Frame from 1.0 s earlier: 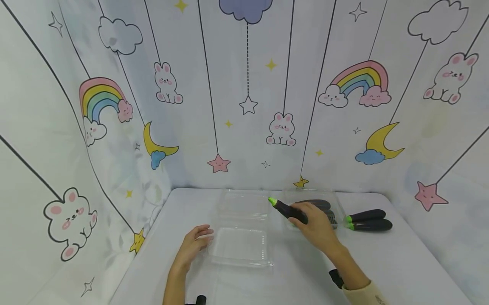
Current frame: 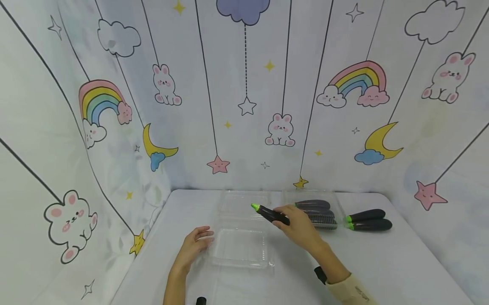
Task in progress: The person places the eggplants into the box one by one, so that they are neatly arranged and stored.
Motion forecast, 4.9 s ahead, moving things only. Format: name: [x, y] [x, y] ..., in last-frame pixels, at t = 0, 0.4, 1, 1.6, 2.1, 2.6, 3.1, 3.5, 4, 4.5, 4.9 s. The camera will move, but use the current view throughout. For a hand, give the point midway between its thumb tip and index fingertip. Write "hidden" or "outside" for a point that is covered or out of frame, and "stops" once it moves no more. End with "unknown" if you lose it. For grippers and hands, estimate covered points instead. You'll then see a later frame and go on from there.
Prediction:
dark purple eggplant with green stem: [272, 215] [264, 218] [253, 222] [246, 224] [243, 228] [244, 230] [246, 231] stops
right hand: [274, 218] [267, 220] [257, 224] [249, 226] [247, 230] [247, 232] [247, 233] [249, 233] [250, 233] [253, 232] [261, 230]

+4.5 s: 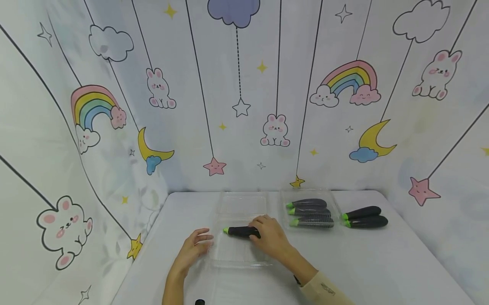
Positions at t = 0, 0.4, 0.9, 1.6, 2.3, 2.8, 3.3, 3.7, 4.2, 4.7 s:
right hand: [250, 233] [258, 230] [268, 228] [286, 223] [304, 220] [317, 217] [327, 215] [335, 215] [344, 217] [352, 219]

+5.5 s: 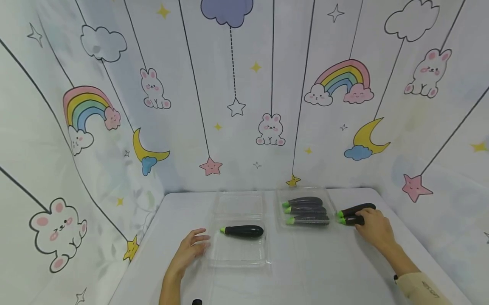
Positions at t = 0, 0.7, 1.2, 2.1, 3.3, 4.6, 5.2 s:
dark purple eggplant with green stem: [360, 220] [358, 222] [360, 220] [362, 217] [354, 213] [334, 217] [325, 217]
right hand: [360, 221] [362, 223] [363, 221] [366, 219] [361, 214] [339, 218] [328, 218]

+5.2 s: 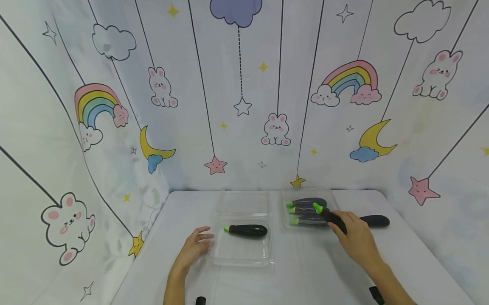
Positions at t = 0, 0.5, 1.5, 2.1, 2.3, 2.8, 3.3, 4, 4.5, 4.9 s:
dark purple eggplant with green stem: [331, 218] [320, 217] [304, 215] [296, 215] [293, 214] [287, 214] [280, 214] [271, 215] [265, 216] [261, 217]
right hand: [334, 219] [322, 218] [306, 217] [298, 217] [295, 216] [288, 216] [282, 216] [272, 217] [266, 219] [263, 220]

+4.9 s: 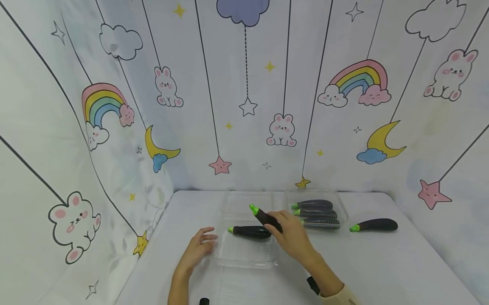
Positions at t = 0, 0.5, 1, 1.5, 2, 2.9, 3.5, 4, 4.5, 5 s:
dark purple eggplant with green stem: [266, 219] [260, 221] [253, 223] [249, 227] [246, 231] [245, 239] [246, 240] [247, 240] stops
right hand: [268, 221] [262, 223] [255, 225] [251, 227] [247, 233] [247, 242] [252, 242] [255, 243] [259, 240] [266, 238]

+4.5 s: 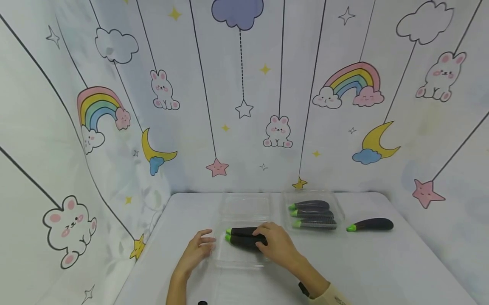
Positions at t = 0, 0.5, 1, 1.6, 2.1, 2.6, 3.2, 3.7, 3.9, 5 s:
right hand: [256, 241] [263, 239] [273, 236] [283, 234] [293, 233] [301, 231] [316, 229] [328, 228] [332, 227] [351, 224]

